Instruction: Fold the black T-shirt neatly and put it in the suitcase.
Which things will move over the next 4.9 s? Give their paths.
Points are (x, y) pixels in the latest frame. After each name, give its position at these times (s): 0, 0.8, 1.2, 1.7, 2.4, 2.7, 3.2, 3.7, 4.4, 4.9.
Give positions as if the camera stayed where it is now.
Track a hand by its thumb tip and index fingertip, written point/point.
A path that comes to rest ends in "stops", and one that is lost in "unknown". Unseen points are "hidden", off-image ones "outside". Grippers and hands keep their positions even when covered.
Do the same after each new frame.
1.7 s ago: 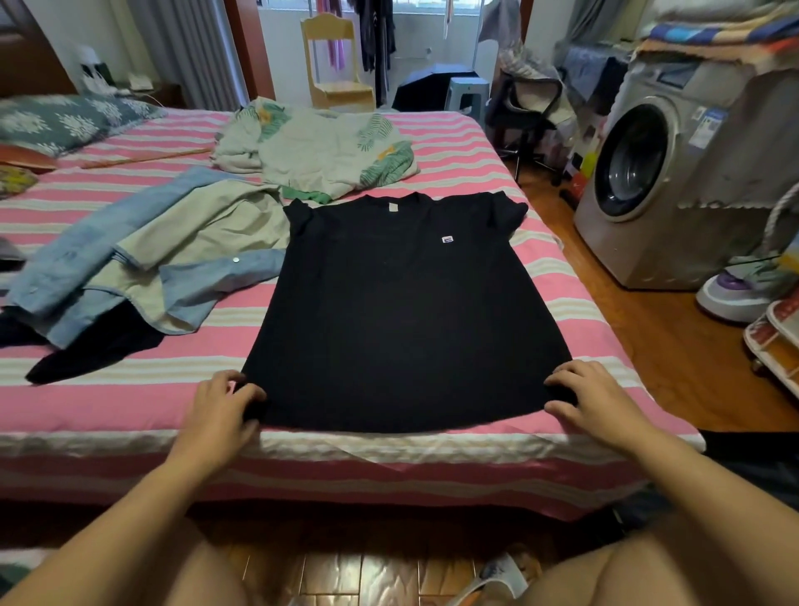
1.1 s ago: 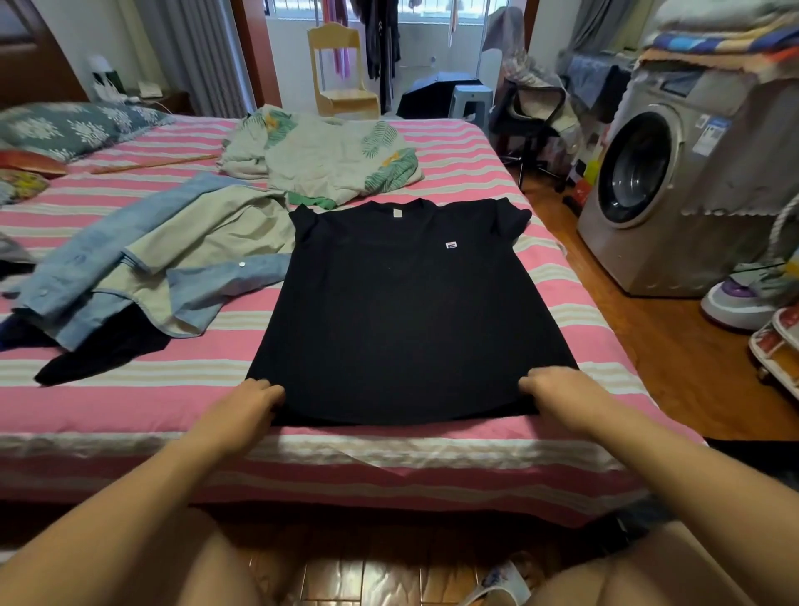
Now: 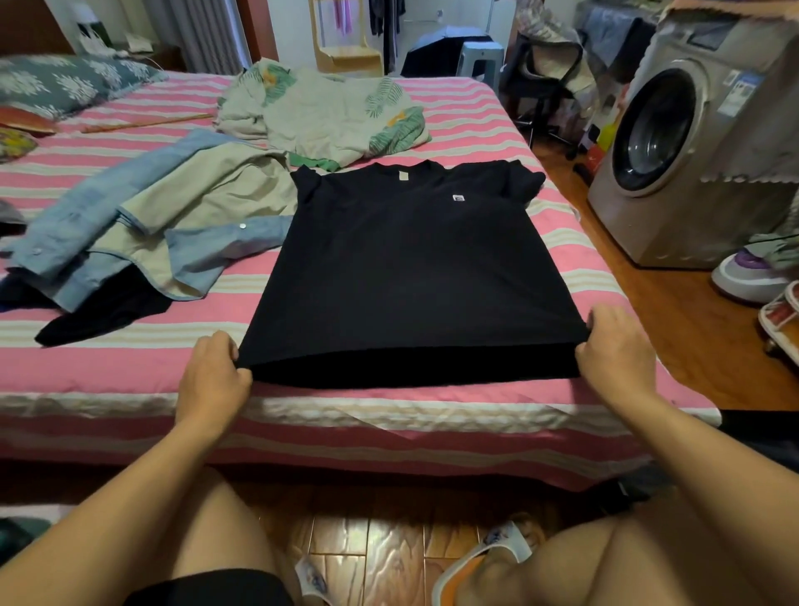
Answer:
black T-shirt: (413, 266) (418, 271) (417, 271) (421, 242) (424, 295) (419, 291) (419, 291) (422, 266) (436, 252) (444, 246)
left hand: (231, 372)/(230, 363) (241, 377)/(247, 366) (239, 336)/(249, 352) (223, 269)/(216, 269) (241, 409)/(221, 401) (375, 407)/(376, 377) (423, 259)/(419, 243) (441, 206)/(434, 193) (453, 188)/(442, 181) (448, 184)/(446, 176)
right hand: (600, 342)/(598, 337) (610, 360)/(601, 363) (592, 330)/(586, 337) (621, 291)/(624, 277) (639, 392)/(647, 397) (529, 384)/(530, 360) (536, 225)/(548, 220) (525, 190)/(535, 186) (572, 189)/(582, 196) (574, 190)/(586, 197)

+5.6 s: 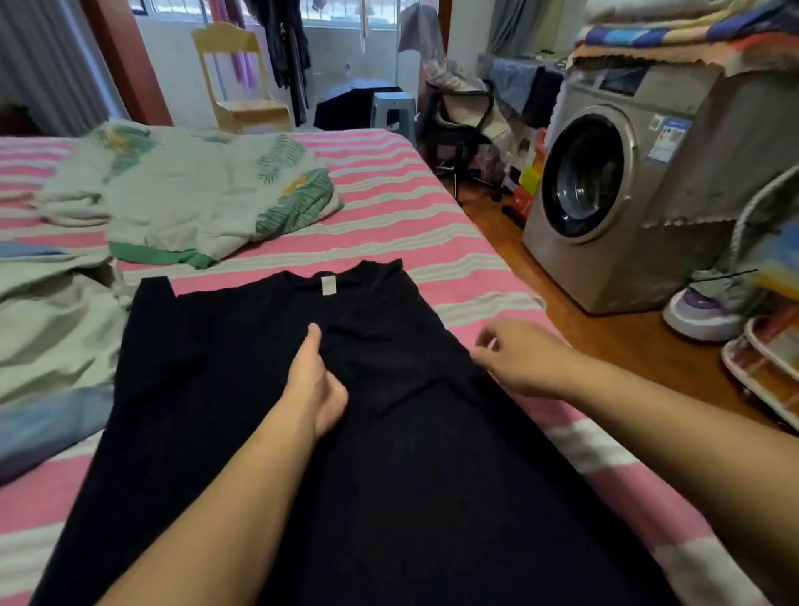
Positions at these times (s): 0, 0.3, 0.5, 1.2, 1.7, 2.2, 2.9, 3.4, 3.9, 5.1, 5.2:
black T-shirt: (343, 437) (369, 494) (358, 516) (241, 586) (262, 540) outside (267, 467) (279, 398) (278, 400) (276, 405) (292, 405)
left hand: (328, 321)/(355, 327) (352, 381)/(339, 337) (337, 368)/(338, 327) (210, 306)/(223, 265) (205, 539)/(206, 523) outside (210, 382)/(205, 380) (216, 337)/(199, 346) (251, 328)/(252, 303) (307, 257)/(306, 261) (315, 306)/(322, 300)
right hand: (471, 348)/(480, 353) (596, 557)/(635, 573) outside outside outside outside (375, 346)/(368, 348) (316, 284)/(322, 284) (296, 300)/(312, 280) (330, 345)/(326, 344) (356, 357)/(351, 350)

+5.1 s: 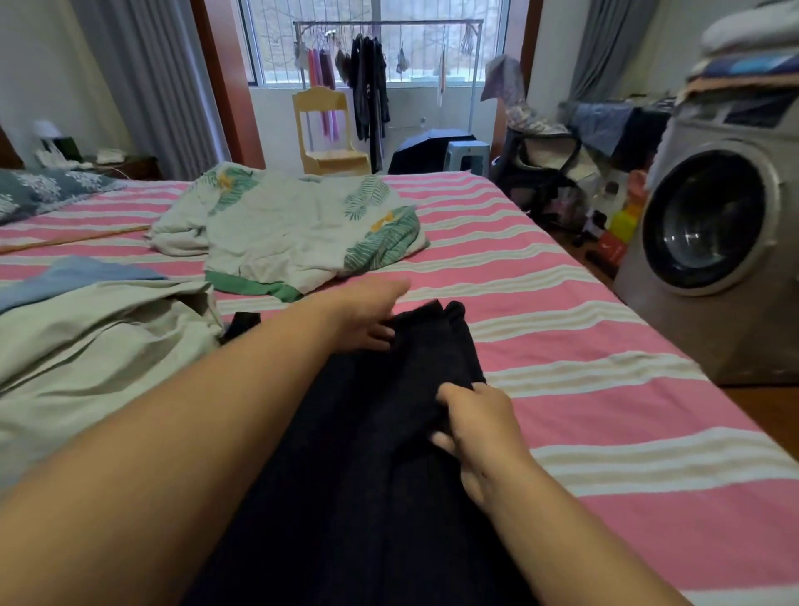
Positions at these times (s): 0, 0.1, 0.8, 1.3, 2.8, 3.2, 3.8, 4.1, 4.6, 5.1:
black T-shirt: (368, 469) (383, 467) (406, 463) (334, 473) (340, 564) outside outside outside outside outside
left hand: (413, 290)/(408, 295) (413, 347)/(418, 341) (453, 346)/(451, 333) (263, 407)/(234, 377) outside/(119, 599) outside outside outside unknown
right hand: (439, 399)/(433, 397) (467, 417)/(458, 406) (497, 405)/(508, 410) (395, 395)/(415, 362) (310, 391)/(285, 401) (362, 335)/(345, 321) (517, 402)/(498, 390) (555, 369)/(537, 346) (620, 576)/(600, 539) outside

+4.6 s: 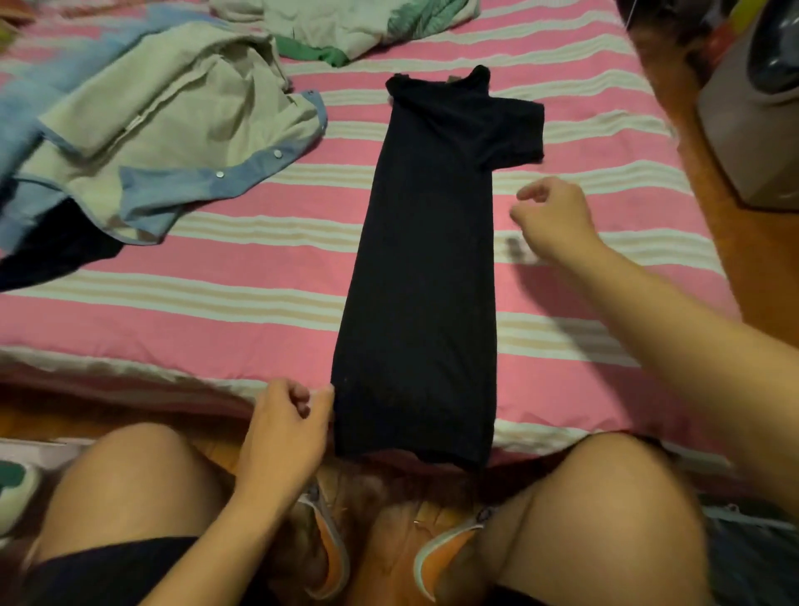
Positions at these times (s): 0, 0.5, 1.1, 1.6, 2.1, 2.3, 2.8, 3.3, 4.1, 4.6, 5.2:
black T-shirt: (427, 256) (424, 263) (422, 270) (421, 263) (422, 268) (422, 268) (423, 268) (431, 244) (443, 172) (443, 162) (444, 175)
left hand: (330, 384)/(311, 397) (355, 450)/(342, 420) (330, 465)/(325, 450) (346, 412)/(347, 415) (359, 427)/(367, 413) (351, 454)/(343, 421) (349, 431)/(353, 430) (411, 216)/(396, 205) (423, 73)/(432, 71) (431, 41)/(434, 46) (470, 115)/(465, 104)
right hand: (515, 210)/(514, 198) (463, 401)/(478, 432) (475, 424)/(486, 444) (398, 408)/(393, 388) (512, 366)/(507, 398) (491, 377)/(498, 398) (469, 436)/(493, 472) (534, 160)/(539, 176) (538, 102)/(532, 103) (554, 90)/(553, 91) (550, 101)/(550, 103)

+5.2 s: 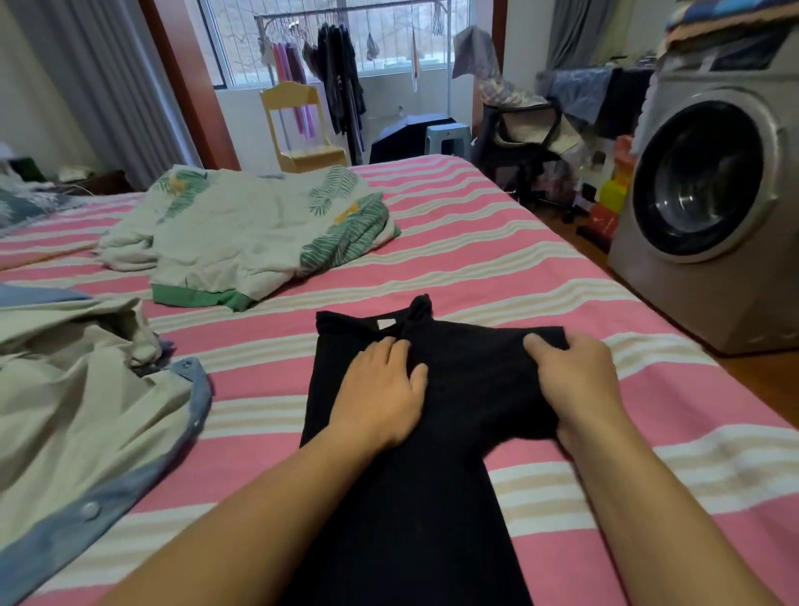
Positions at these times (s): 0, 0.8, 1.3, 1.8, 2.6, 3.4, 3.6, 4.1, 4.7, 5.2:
black T-shirt: (406, 469) (407, 454) (409, 482) (413, 481) (415, 468) outside (435, 587) outside stops
left hand: (423, 362)/(411, 341) (404, 289)/(391, 285) (438, 376)/(425, 350) (363, 394)/(333, 355) (337, 331)/(334, 337) (306, 437)/(296, 420) (313, 406)/(310, 380) (383, 461)/(383, 405) unknown
right hand: (532, 337)/(530, 336) (551, 348)/(549, 341) (499, 348)/(491, 337) (410, 391)/(412, 356) (407, 332)/(414, 328) (444, 410)/(471, 377) (446, 387)/(452, 370) (390, 468)/(390, 408) unknown

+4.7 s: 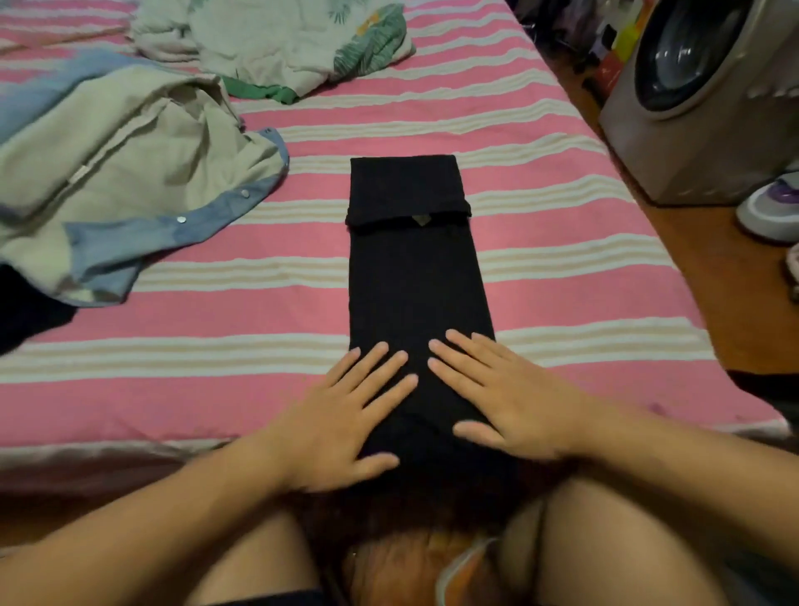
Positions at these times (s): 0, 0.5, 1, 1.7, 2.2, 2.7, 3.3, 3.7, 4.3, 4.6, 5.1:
black T-shirt: (418, 300) (418, 300) (423, 316) (422, 328) (423, 336) (423, 336) (412, 242) (417, 259) (413, 266) (427, 291) outside
left hand: (395, 452)/(410, 372) (356, 458)/(406, 405) (367, 345)/(387, 360) (424, 411)/(435, 357) (370, 348)/(360, 349) (353, 403)/(383, 373) (345, 212)/(347, 224) (367, 231)/(361, 195) (367, 217)/(337, 206) (397, 243)/(408, 266) outside
right hand: (454, 425)/(434, 359) (504, 449)/(448, 411) (486, 358)/(486, 374) (449, 369)/(444, 327) (471, 343)/(475, 340) (496, 380)/(462, 355) (473, 218)/(469, 224) (461, 222)/(472, 189) (433, 233)/(457, 236) (459, 269)/(451, 275) outside

